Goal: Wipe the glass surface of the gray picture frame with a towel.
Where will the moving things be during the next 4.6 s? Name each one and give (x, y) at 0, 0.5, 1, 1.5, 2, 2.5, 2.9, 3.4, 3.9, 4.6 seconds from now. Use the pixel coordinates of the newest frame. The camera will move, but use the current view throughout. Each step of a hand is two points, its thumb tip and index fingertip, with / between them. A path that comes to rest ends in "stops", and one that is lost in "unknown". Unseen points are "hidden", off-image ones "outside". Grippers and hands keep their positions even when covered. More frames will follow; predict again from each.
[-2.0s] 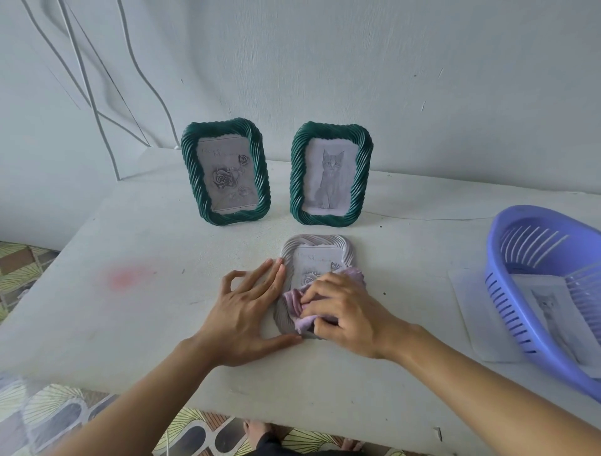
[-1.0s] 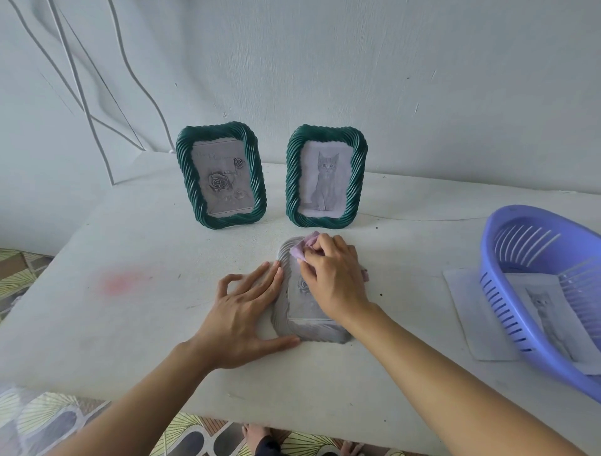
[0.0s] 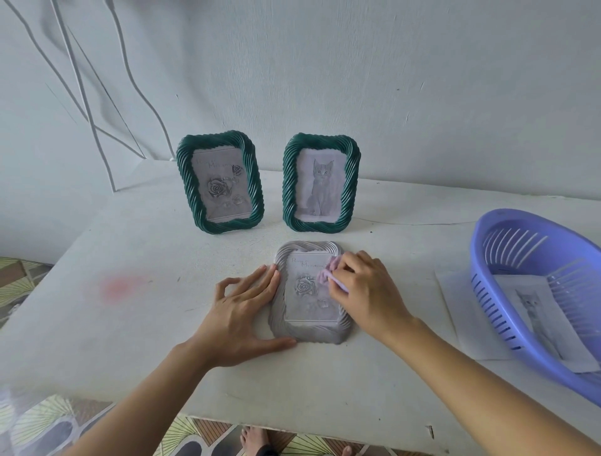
pink towel: (332, 271) (343, 258) (238, 263) (191, 290) (193, 288) (179, 283) stops
gray picture frame: (310, 292) (313, 289) (313, 289) (313, 289) (313, 289) (313, 289) (315, 294) (358, 273) (409, 236) (425, 189)
left hand: (295, 339)/(281, 269) (290, 283)/(284, 262) (216, 243)/(221, 233) (169, 268)/(164, 251) (174, 269)/(174, 242) (277, 266)/(262, 243) (285, 275)/(280, 271) (317, 250)/(320, 233) (379, 209)/(375, 190) (386, 189)/(394, 157)
right hand: (332, 276)/(337, 282) (358, 235)/(363, 259) (256, 229)/(248, 228) (202, 257)/(207, 253) (206, 256)/(210, 246) (339, 243)/(353, 242) (326, 262)/(344, 264) (386, 239)/(385, 237) (452, 195)/(447, 211) (470, 154)/(470, 176)

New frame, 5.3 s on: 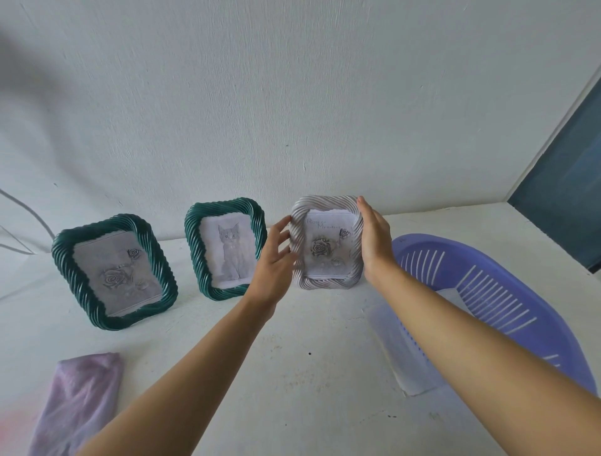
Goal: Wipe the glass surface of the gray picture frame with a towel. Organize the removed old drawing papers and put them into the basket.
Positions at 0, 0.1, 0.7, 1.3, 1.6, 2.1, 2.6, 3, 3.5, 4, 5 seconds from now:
purple plastic basket: (488, 310) (488, 310) (488, 310) (488, 310) (488, 310) (464, 312) (463, 310) (471, 305) (468, 306) (466, 306) (473, 301)
left hand: (290, 256)/(293, 220) (291, 257)/(292, 219) (290, 260)/(293, 219) (296, 284)/(309, 266) (340, 328)/(345, 312) (388, 331)/(366, 301) (391, 332)/(366, 305) (386, 328)/(376, 309) (389, 331)/(375, 298) (379, 334)/(375, 319) (361, 338)/(359, 314)
right hand: (358, 194)/(350, 217) (360, 195)/(350, 220) (363, 199)/(359, 216) (381, 261)/(381, 249) (396, 321)/(398, 297) (413, 344)/(404, 308) (414, 343)/(407, 308) (422, 328)/(418, 294) (418, 333)/(415, 297) (418, 337)/(415, 302) (427, 321)/(423, 293)

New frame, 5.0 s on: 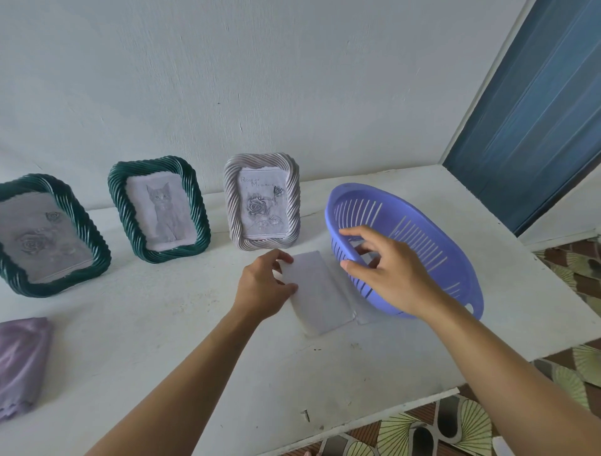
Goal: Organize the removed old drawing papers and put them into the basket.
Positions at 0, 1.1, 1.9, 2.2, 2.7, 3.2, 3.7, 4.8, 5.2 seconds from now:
purple plastic basket: (405, 253) (414, 245) (416, 245) (412, 248) (397, 251) (391, 253) (391, 255) (392, 256) (400, 258)
leaf drawing paper: (316, 292) (317, 312) (317, 312) (317, 312) hidden hidden hidden hidden hidden
white drawing paper: (364, 306) (364, 306) (348, 284) (316, 284) (307, 292) (306, 296) (301, 287) (284, 268) (287, 240)
left hand: (294, 286)/(292, 264) (349, 279)/(331, 257) (335, 258)/(324, 243) (298, 261)/(285, 249) (289, 273)/(271, 253) (293, 275)/(274, 260) (284, 275)/(272, 253) (262, 262)/(255, 231) (274, 228)/(258, 196)
right hand: (344, 262)/(341, 237) (355, 260)/(350, 234) (357, 262)/(352, 235) (350, 265)/(346, 239) (336, 272)/(331, 243) (326, 272)/(324, 247) (325, 273)/(323, 249) (319, 258)/(318, 240) (305, 234)/(297, 220)

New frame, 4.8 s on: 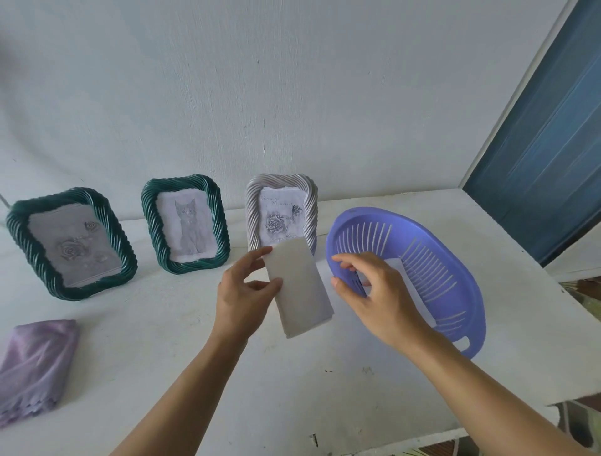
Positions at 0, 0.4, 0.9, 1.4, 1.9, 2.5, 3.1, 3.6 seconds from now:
leaf drawing paper: hidden hidden (345, 250) (394, 252) (400, 281) (400, 287) stops
white drawing paper: (299, 287) (304, 260) hidden hidden hidden hidden hidden hidden
left hand: (278, 279)/(273, 248) (292, 247)/(277, 215) (317, 222)/(320, 204) (373, 236)/(362, 212) (376, 267)/(370, 255) (355, 262)/(366, 249) (346, 279)/(333, 248) (344, 273)/(334, 246)
right hand: (333, 278)/(334, 260) (321, 254)/(314, 239) (364, 254)/(353, 244) (408, 256)/(412, 237) (414, 281)/(411, 254) (414, 270)/(412, 258) (466, 287)/(452, 253) (440, 279)/(432, 256)

